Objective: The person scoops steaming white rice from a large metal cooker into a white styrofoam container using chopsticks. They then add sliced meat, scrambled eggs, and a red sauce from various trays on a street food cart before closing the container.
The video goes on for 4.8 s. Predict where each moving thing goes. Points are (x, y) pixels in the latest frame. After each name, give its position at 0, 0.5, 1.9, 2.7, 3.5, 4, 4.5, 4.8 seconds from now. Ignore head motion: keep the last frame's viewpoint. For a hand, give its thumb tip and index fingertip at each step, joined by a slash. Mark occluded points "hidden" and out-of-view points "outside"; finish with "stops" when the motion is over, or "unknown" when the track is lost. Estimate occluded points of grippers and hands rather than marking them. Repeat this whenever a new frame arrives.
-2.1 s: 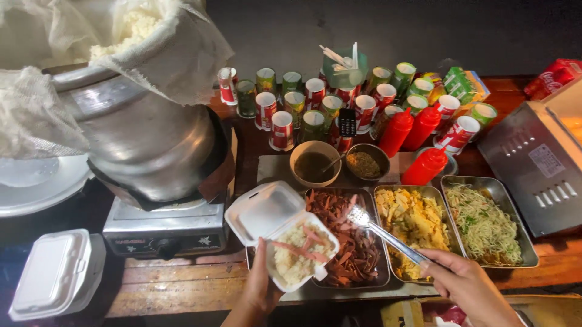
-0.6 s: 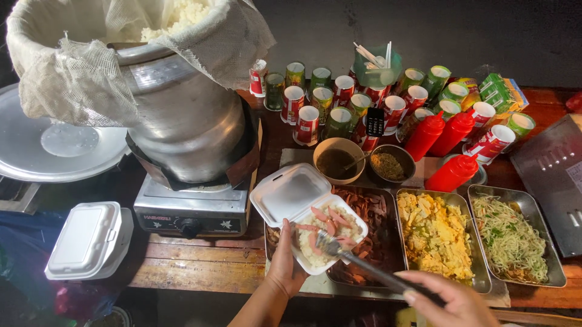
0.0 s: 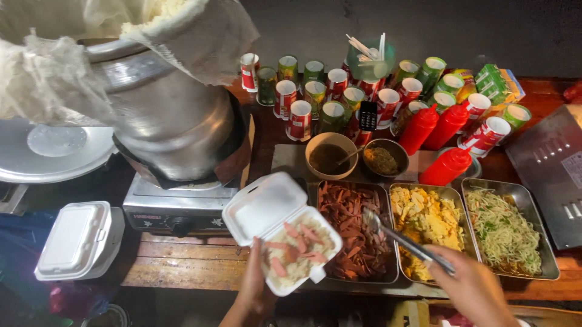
white styrofoam clamshell container: (283, 233) (225, 288) (195, 271) (181, 289) (186, 282) (200, 267) (202, 265) (190, 272)
metal serving tongs: (406, 243) (350, 231) (277, 266) (311, 229) (318, 223) (268, 271) (265, 278) (311, 232)
left hand: (259, 237)/(291, 237) (211, 317)/(216, 298) (162, 285)/(199, 263) (149, 305)/(194, 278) (154, 296)/(199, 269) (172, 279)/(211, 269) (170, 278)/(208, 263) (161, 287)/(198, 263)
right hand: (427, 265)/(422, 248) (371, 246)/(364, 234) (305, 279)/(300, 263) (328, 238)/(325, 232) (338, 235)/(334, 229) (297, 280)/(289, 268) (292, 290)/(286, 274) (327, 248)/(324, 236)

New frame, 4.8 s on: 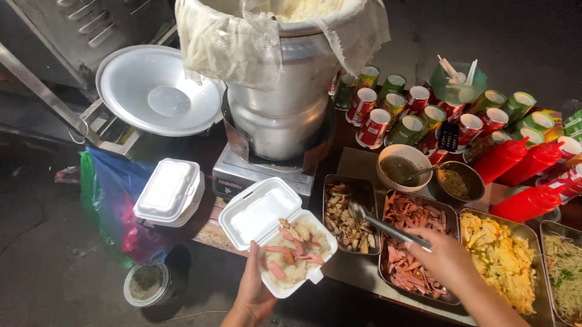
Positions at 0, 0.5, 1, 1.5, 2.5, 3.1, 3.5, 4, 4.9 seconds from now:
white styrofoam clamshell container: (277, 236) (274, 241) (281, 229) (277, 227) (263, 237) (262, 237) (262, 235) (267, 225) (266, 220)
metal serving tongs: (389, 229) (396, 227) (358, 254) (351, 245) (383, 231) (377, 231) (391, 228) (355, 253) (354, 253)
left hand: (255, 241)/(282, 231) (249, 245)/(277, 235) (256, 234)/(285, 227) (253, 232)/(284, 225) (238, 245)/(271, 235) (238, 245)/(271, 234) (238, 242)/(271, 233) (241, 231)/(275, 222) (239, 228)/(272, 213)
right hand: (406, 247)/(401, 237) (414, 244)/(408, 236) (389, 271)/(378, 256) (385, 267)/(374, 254) (402, 249)/(399, 240) (395, 246)/(392, 238) (409, 249)/(406, 236) (391, 273)/(381, 256) (379, 277)/(373, 252)

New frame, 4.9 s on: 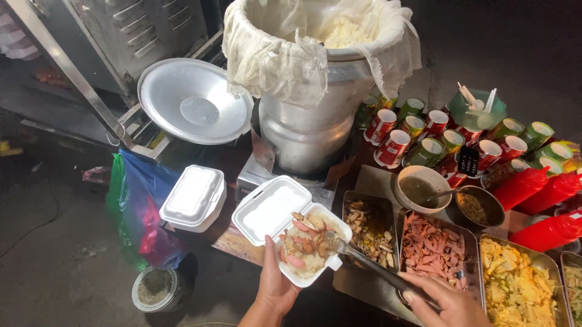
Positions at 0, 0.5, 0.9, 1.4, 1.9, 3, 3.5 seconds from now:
white styrofoam clamshell container: (291, 230) (290, 228) (280, 234) (276, 242) (286, 238) (309, 227) (303, 223)
metal serving tongs: (377, 269) (412, 241) (402, 260) (395, 247) (411, 239) (381, 258) (365, 268)
left hand: (266, 235)/(296, 223) (266, 233)/(298, 226) (258, 241)/(289, 234) (256, 249)/(283, 239) (264, 246)/(293, 238) (281, 229)/(313, 227) (274, 224)/(309, 221)
right hand: (404, 294)/(397, 269) (435, 264)/(433, 246) (418, 275)/(412, 266) (414, 260)/(411, 249) (433, 261)/(429, 250) (420, 277)/(406, 261) (402, 283)/(390, 266)

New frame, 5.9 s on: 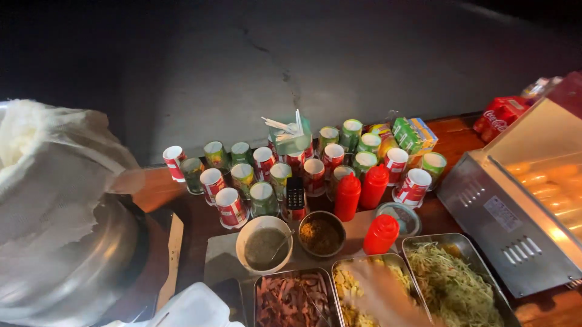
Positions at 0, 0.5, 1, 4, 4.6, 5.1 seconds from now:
white styrofoam clamshell container: hidden hidden hidden outside (232, 311) (253, 290)
red squeeze sauce bottle: (381, 234) (389, 237) (334, 258) (367, 250) stops
right hand: (340, 304)/(341, 266) (399, 239)/(394, 230) (337, 288)/(337, 241) (364, 237)/(366, 232) (365, 235)/(365, 238) (363, 249)/(353, 243)

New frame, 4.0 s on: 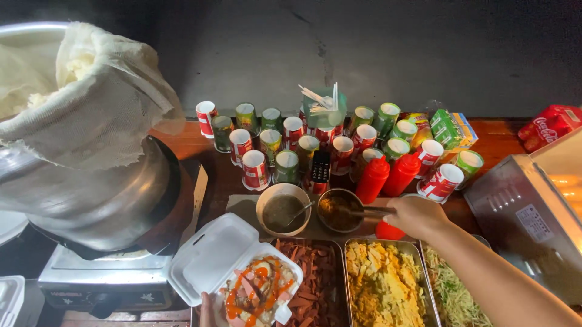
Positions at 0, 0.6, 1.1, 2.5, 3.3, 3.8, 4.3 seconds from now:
white styrofoam clamshell container: (236, 274) (247, 261) (269, 246) (254, 255) (228, 273) (229, 277) (218, 291)
metal serving tongs: (362, 212) (360, 211) (359, 212) (356, 247) (321, 319) (316, 319) (362, 276)
left hand: (201, 288)/(234, 281) (219, 269)/(247, 259) (238, 253)/(272, 242) (222, 265)/(255, 255) (193, 292)/(235, 267) (194, 295)/(235, 271) (186, 307)/(234, 281)
right hand: (384, 218)/(386, 214) (385, 216)/(383, 220) (384, 228)/(374, 221) (385, 274)/(373, 255) outside/(339, 311) outside/(333, 307) (393, 309)/(389, 282)

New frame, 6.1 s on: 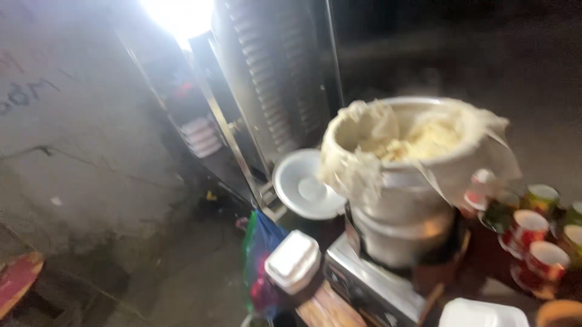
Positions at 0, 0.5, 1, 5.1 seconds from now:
white styrofoam clamshell container: hidden hidden (309, 276) (224, 146)
stack of closed white styrofoam boxes: (294, 261) (294, 261) (294, 261) (220, 161)

